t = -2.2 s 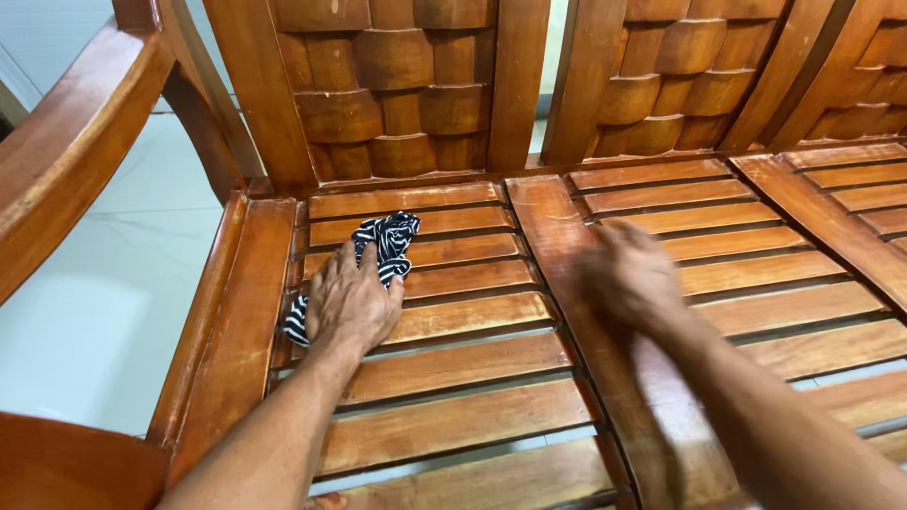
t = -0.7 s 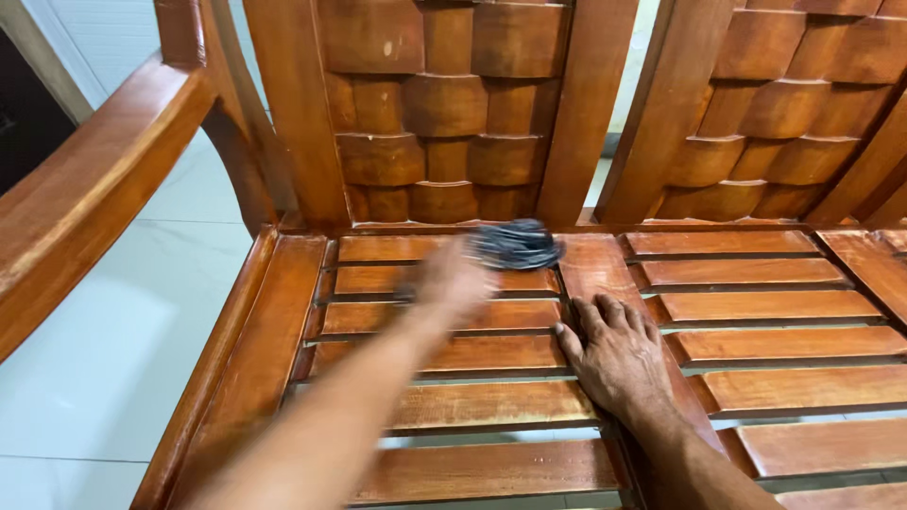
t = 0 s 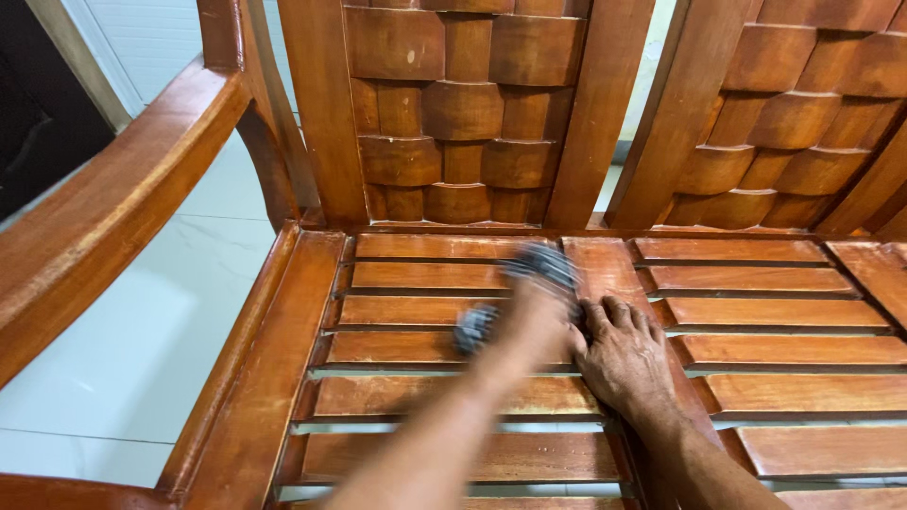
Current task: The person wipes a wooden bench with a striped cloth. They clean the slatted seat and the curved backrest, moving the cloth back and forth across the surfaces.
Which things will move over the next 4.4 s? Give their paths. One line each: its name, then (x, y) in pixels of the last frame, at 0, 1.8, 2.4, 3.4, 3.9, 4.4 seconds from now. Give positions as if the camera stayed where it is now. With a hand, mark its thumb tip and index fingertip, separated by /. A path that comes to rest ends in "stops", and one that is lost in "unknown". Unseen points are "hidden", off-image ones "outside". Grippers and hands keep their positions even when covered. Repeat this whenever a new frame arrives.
black and white striped cloth: (524, 290) (338, 339) (515, 321) (465, 305) (672, 310) (463, 356)
left hand: (548, 312)/(546, 281) (364, 330)/(344, 321) (421, 298)/(404, 271) (412, 323)/(394, 295) (411, 323)/(393, 294) (402, 323)/(393, 293)
right hand: (571, 335)/(593, 302) (585, 325)/(595, 300) (596, 315)/(611, 285) (453, 334)/(457, 300) (700, 343)/(696, 317) (472, 434)/(455, 389)

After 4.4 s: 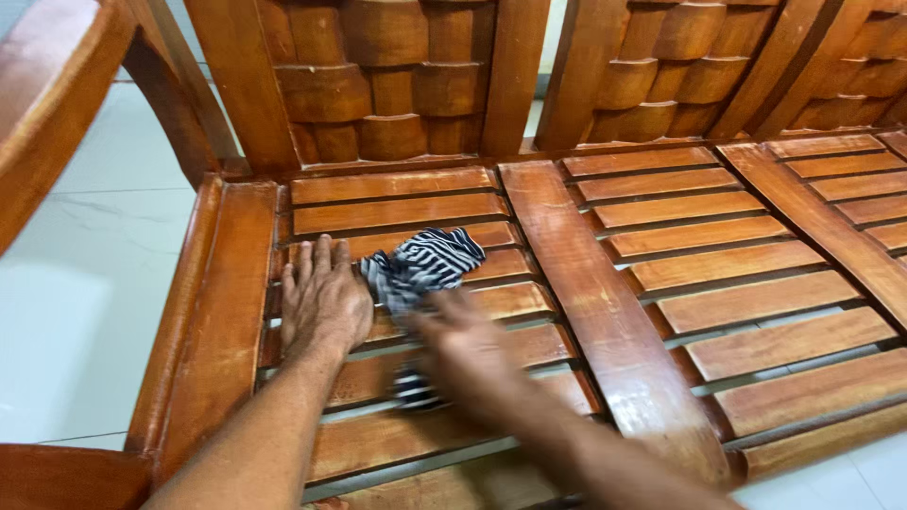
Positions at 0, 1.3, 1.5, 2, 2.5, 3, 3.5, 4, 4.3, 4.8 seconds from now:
black and white striped cloth: (419, 290) (420, 308) (529, 296) (531, 293) (494, 306) (582, 275) (724, 248) (548, 310) (550, 313) (611, 204)
right hand: (440, 356)/(420, 319) (456, 353)/(439, 324) (559, 248)/(539, 224) (607, 295)/(592, 278) (448, 317)/(474, 273) (629, 295)/(629, 299) (776, 212)/(771, 210) (579, 339)/(573, 344) (578, 256)/(598, 258) (708, 27)/(714, 21)

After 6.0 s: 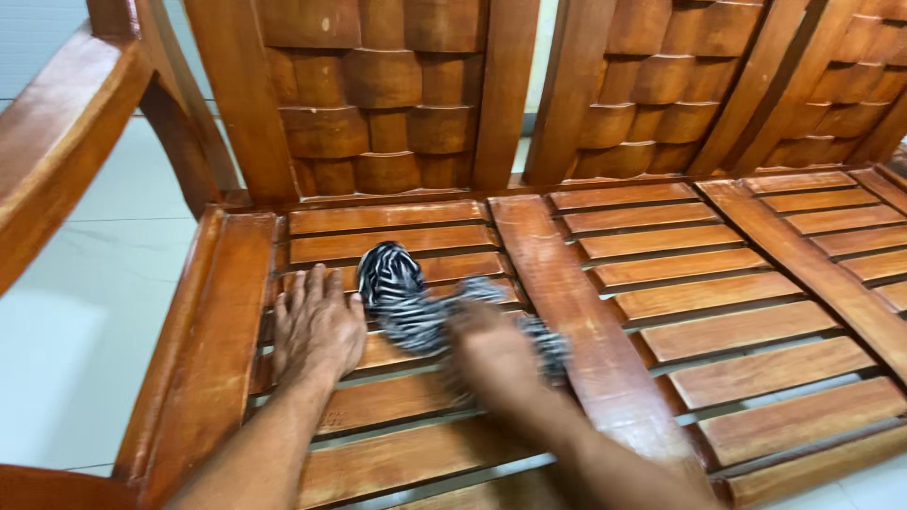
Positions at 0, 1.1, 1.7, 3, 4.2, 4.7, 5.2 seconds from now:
black and white striped cloth: (446, 319) (564, 331) (415, 337) (428, 394) (296, 421) (352, 430) (246, 462)
left hand: (350, 297)/(328, 271) (353, 296)/(330, 273) (353, 313)/(338, 270) (333, 286)/(330, 274) (320, 424)/(316, 396) (376, 412)/(365, 390) (286, 474)/(235, 450)
right hand: (475, 344)/(465, 327) (603, 354)/(605, 332) (394, 394)/(396, 380) (595, 333)/(617, 302) (590, 336)/(609, 312) stops

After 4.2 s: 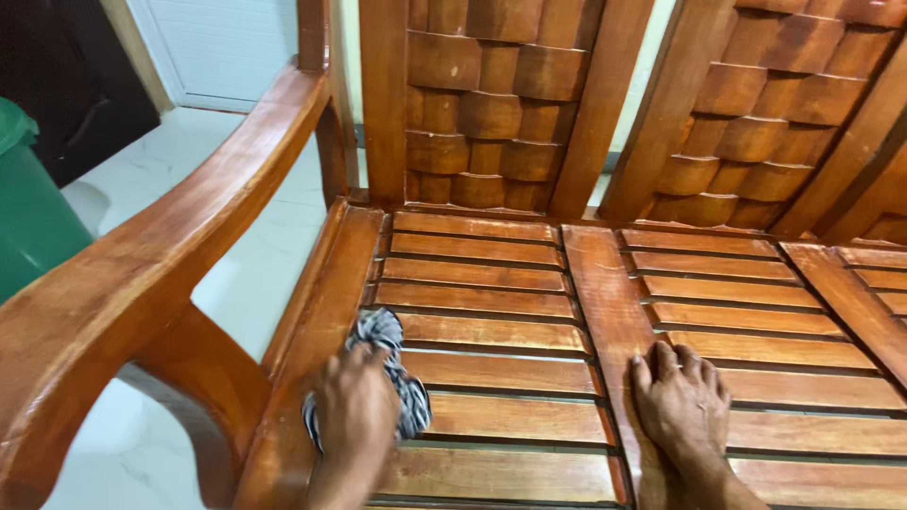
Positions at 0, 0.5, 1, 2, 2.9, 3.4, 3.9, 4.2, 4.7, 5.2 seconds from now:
black and white striped cloth: (371, 375) (412, 395) (332, 394) (405, 316) (479, 340) (521, 305) (527, 307) (389, 255) (571, 277) (410, 228)
left hand: (393, 376)/(393, 354) (437, 378)/(431, 360) (365, 402)/(332, 376) (438, 344)/(424, 313) (509, 379)/(485, 320) (579, 306)/(550, 272) (564, 311)/(567, 277) (431, 244)/(403, 221) (585, 289)/(599, 250) (428, 206)/(405, 201)

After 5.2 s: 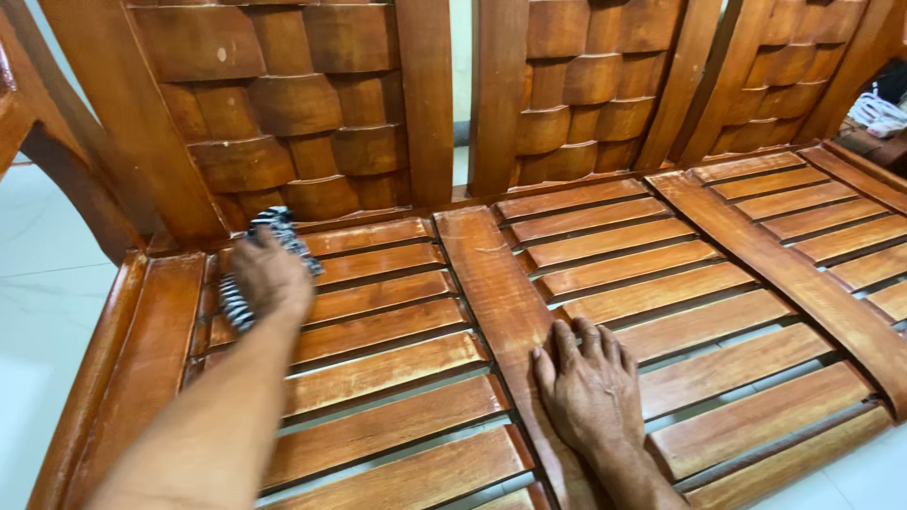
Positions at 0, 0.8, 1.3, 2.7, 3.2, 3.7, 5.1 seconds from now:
black and white striped cloth: (266, 262) (462, 266) (581, 288) (606, 361) (628, 237) (622, 217) (511, 240)
left hand: (272, 235)/(242, 234) (475, 304)/(470, 234) (577, 247)/(570, 257) (515, 298)/(493, 270) (523, 296)/(496, 272) (527, 294)/(499, 271) (524, 301)/(495, 280)
right hand: (537, 351)/(561, 315) (530, 350)/(561, 327) (622, 306)/(619, 293) (651, 392)/(641, 357) (580, 248)/(581, 247) (618, 260)/(636, 229) (514, 278)/(513, 249)

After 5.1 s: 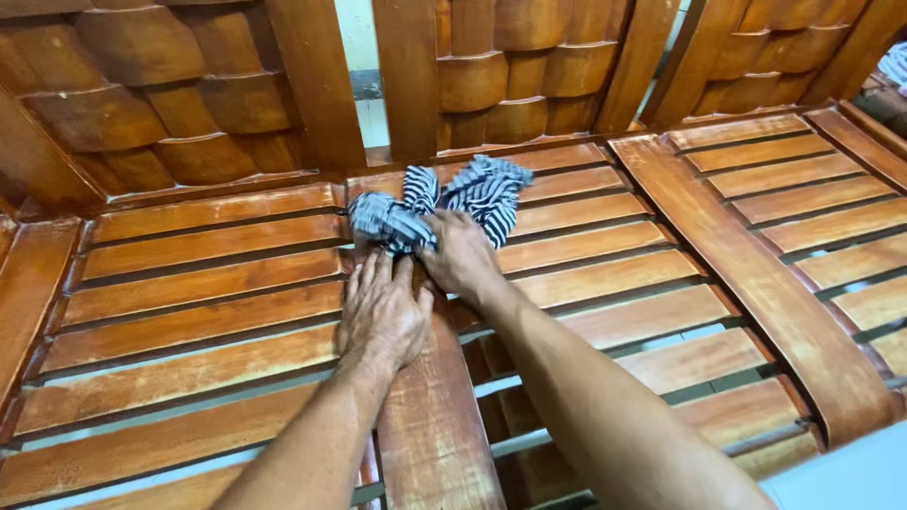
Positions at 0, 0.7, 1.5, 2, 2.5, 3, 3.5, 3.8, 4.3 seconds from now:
black and white striped cloth: (439, 208) (615, 250) (602, 231) (605, 220) (450, 193) (548, 172) outside (418, 162) (547, 189)
right hand: (439, 253)/(442, 219) (563, 286)/(580, 261) (552, 250)/(562, 216) (614, 262)/(626, 222) (407, 227)/(412, 193) (522, 191)/(537, 177) (436, 47)/outside (428, 193)/(419, 162) (545, 224)/(571, 200)

